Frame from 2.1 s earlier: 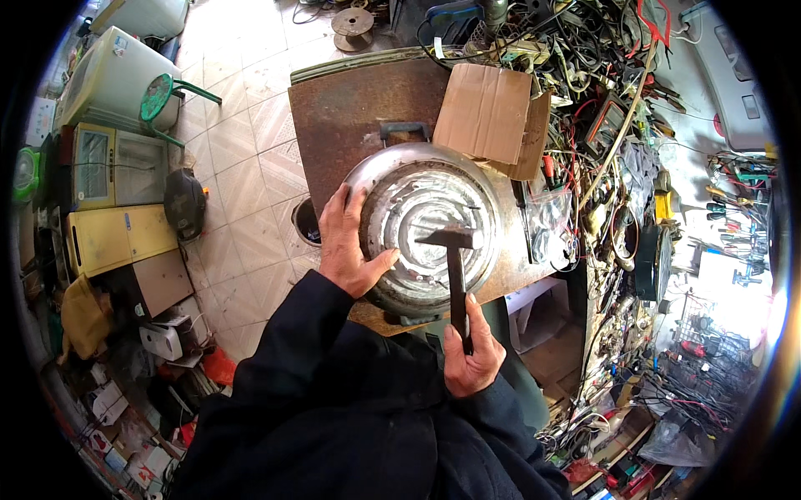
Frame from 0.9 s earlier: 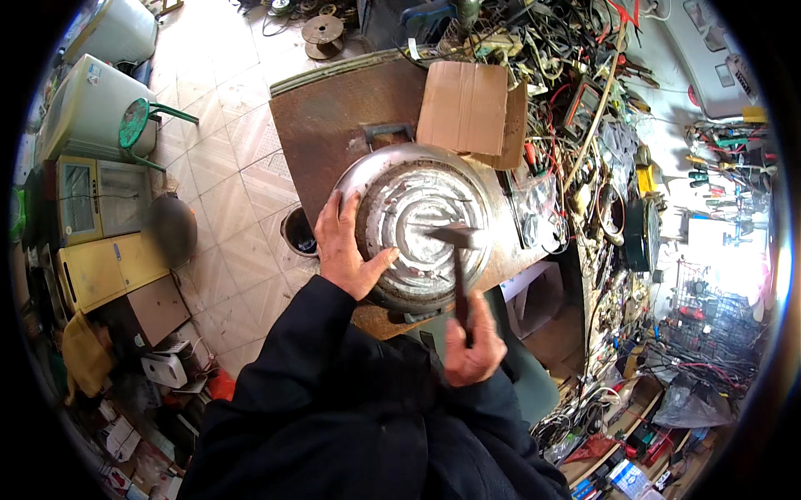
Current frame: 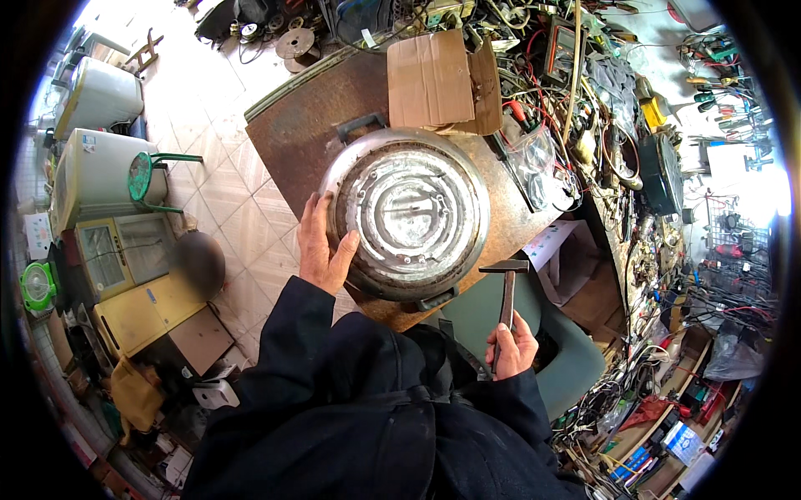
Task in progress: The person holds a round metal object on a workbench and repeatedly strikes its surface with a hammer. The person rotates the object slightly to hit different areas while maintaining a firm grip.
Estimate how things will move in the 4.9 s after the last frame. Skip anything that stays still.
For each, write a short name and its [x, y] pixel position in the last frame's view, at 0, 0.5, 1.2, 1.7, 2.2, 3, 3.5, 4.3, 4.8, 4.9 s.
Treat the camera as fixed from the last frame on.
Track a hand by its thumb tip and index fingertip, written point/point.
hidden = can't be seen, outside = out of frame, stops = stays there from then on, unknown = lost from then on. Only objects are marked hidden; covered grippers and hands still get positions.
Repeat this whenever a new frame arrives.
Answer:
hammer with dark handle: [507, 301] [509, 301] [475, 269] [498, 261] [489, 240] [511, 253] [494, 279] [456, 265] [459, 267] [451, 262]
left hand: [357, 236]/[322, 195] [368, 240]/[321, 194] [369, 238]/[315, 194] [367, 238]/[314, 195] [361, 241]/[315, 197] [365, 241]/[316, 196] stops
right hand: [502, 325]/[503, 307] [500, 328]/[507, 308] [474, 315]/[493, 286] [488, 306]/[508, 279] [485, 285]/[494, 254] [497, 295]/[510, 267] [484, 309]/[494, 293] [472, 293]/[482, 264] stops

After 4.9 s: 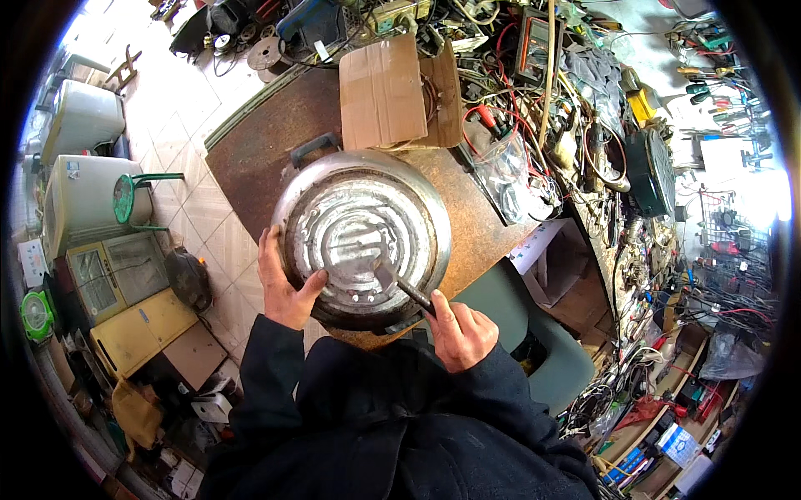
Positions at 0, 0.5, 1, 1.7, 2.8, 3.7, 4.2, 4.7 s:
round metal pot with black handles: [362, 240] [361, 241] [358, 240] [355, 238] [341, 235] [340, 236] [345, 235] [355, 238]
hammer with dark handle: [409, 291] [451, 249] [393, 208] [370, 202] [344, 166] [325, 177] [376, 197] [410, 203]
left hand: [328, 273]/[275, 229] [327, 277]/[276, 229] [335, 276]/[281, 227] [338, 279]/[285, 228] [337, 228]/[311, 196] [338, 228]/[307, 194] [334, 229]/[304, 194] [334, 242]/[299, 202]
right hand: [434, 318]/[438, 292] [454, 279]/[466, 254] [419, 243]/[416, 209] [403, 230]/[391, 195] [374, 197]/[361, 154] [361, 213]/[336, 173] [407, 253]/[384, 204] [414, 238]/[428, 203]

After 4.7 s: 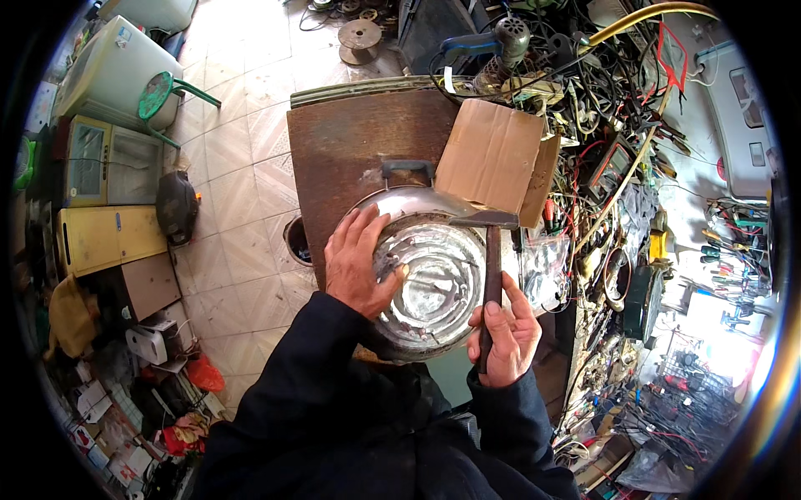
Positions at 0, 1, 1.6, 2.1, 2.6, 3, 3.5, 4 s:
round metal pot with black handles: [422, 274] [421, 274] [420, 274] [425, 278] [418, 280] [435, 302] [435, 311] [444, 316]
hammer with dark handle: [493, 269] [469, 252] [465, 305] [513, 312] [503, 309] [528, 251] [510, 226] [463, 400]
left hand: [398, 268]/[382, 215] [399, 269]/[390, 227] [399, 273]/[406, 237] [383, 255]/[381, 214] [359, 232]/[346, 205] [355, 332]/[345, 314] [364, 368]/[350, 351] [393, 354]/[434, 299]
right hand: [492, 302]/[500, 273] [471, 308]/[485, 266] [452, 344]/[481, 319] [488, 339]/[495, 330] [484, 328]/[486, 320] [513, 275]/[511, 268] [495, 256]/[502, 247] [428, 432]/[464, 415]

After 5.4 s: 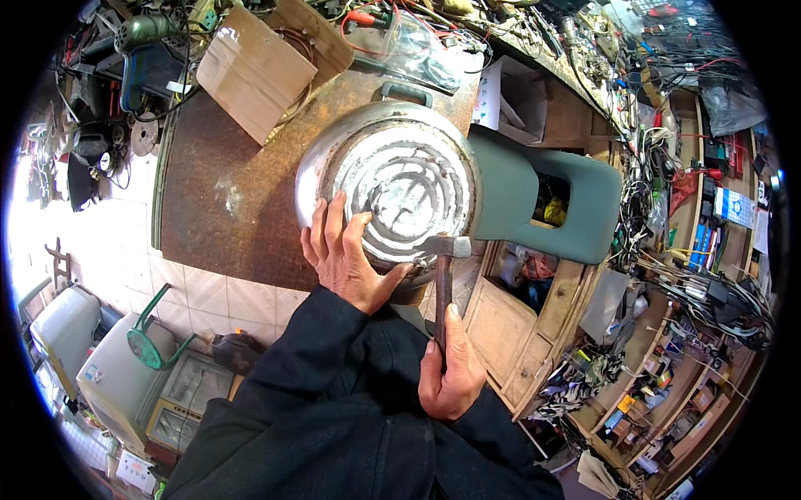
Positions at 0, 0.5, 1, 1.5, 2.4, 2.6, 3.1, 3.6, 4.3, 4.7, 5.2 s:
round metal pot with black handles: [389, 195] [389, 194] [389, 195] [391, 195] [391, 195] [392, 195] [392, 195] [390, 195] [394, 192] [394, 193] [408, 189]
hammer with dark handle: [443, 289] [432, 292] [436, 296] [429, 311] [427, 302] [422, 304] [391, 283] [421, 297] [504, 200] [500, 198] [493, 209]
left hand: [411, 260]/[362, 212] [409, 258]/[363, 212] [407, 261]/[363, 210] [394, 259]/[359, 207] [398, 264]/[351, 204] [400, 266]/[333, 203] [397, 266]/[330, 199] [394, 264]/[331, 199] [401, 242]/[329, 198] [393, 241]/[329, 197] [428, 222]/[388, 159]
right hand: [432, 346]/[451, 303] [427, 346]/[442, 301] [445, 337]/[445, 310] [464, 336]/[441, 319] [473, 323]/[445, 309] [469, 323]/[442, 309] [440, 304]/[416, 292] [451, 315]/[446, 292] [507, 238]/[501, 217] [505, 237]/[500, 213] [499, 238]/[503, 214]

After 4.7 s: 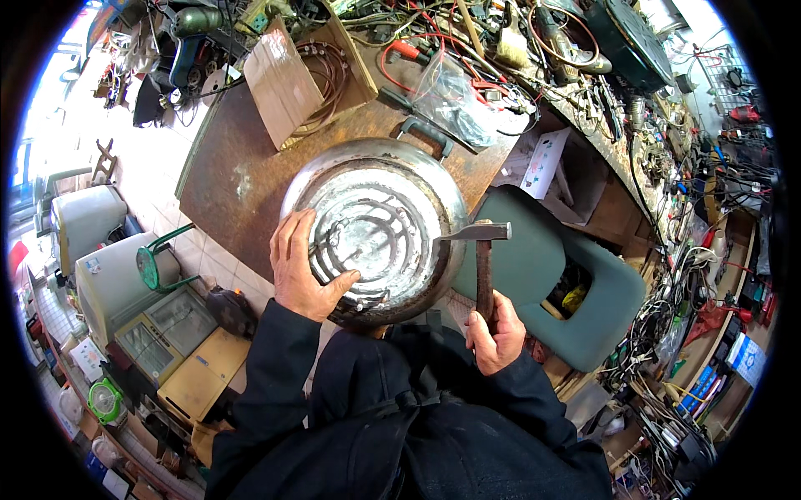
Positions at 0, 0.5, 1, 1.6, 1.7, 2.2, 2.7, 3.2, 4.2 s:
hammer with dark handle: [484, 274] [473, 283] [458, 281] [461, 259] [465, 260] [459, 259] [458, 257] [457, 250] [456, 240]
left hand: [357, 274]/[311, 213] [392, 270]/[362, 198] [397, 268]/[366, 197] [403, 270]/[371, 198] [402, 271]/[371, 200] [401, 270]/[371, 200] [401, 270]/[369, 199] [399, 271]/[370, 200] [393, 271]/[365, 201]
right hand: [471, 315]/[479, 289] [468, 313]/[479, 291] [457, 313]/[467, 287] [461, 301]/[455, 281] [459, 302]/[451, 282] [454, 299]/[444, 285] [455, 298]/[446, 282] [451, 295]/[449, 271] [454, 279]/[444, 264]

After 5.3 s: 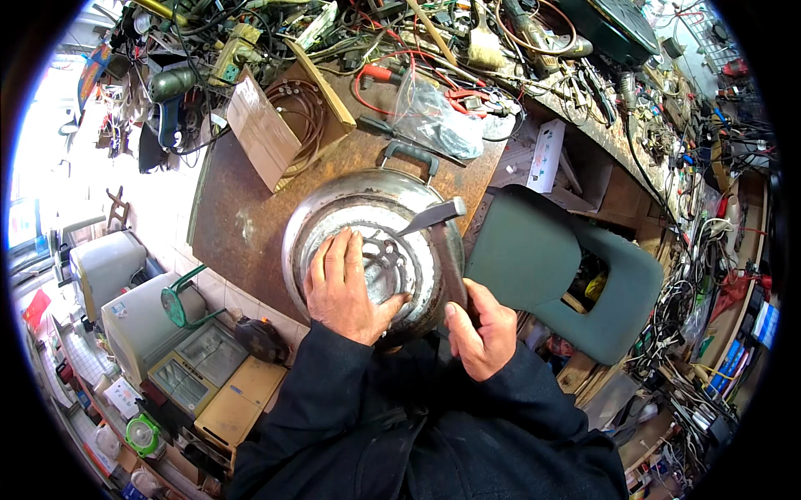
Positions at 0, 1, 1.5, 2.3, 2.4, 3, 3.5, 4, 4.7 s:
hammer with dark handle: [449, 262] [456, 280] [456, 284] [416, 325] [412, 322] [421, 311] [396, 280] [404, 250] [341, 241]
left hand: [393, 295]/[356, 235] [395, 296]/[353, 235] [393, 295]/[352, 233] [401, 290]/[353, 230] [402, 289]/[353, 228] [372, 286]/[318, 237] [383, 305]/[309, 252] [391, 295]/[310, 247] [393, 300]/[305, 264]
right hand: [448, 309]/[451, 286] [457, 321]/[449, 301] [456, 323]/[448, 302] [460, 342]/[447, 323] [464, 336]/[445, 317] [476, 317]/[451, 298] [453, 293]/[422, 272] [431, 288]/[424, 253] [379, 276]/[349, 229]

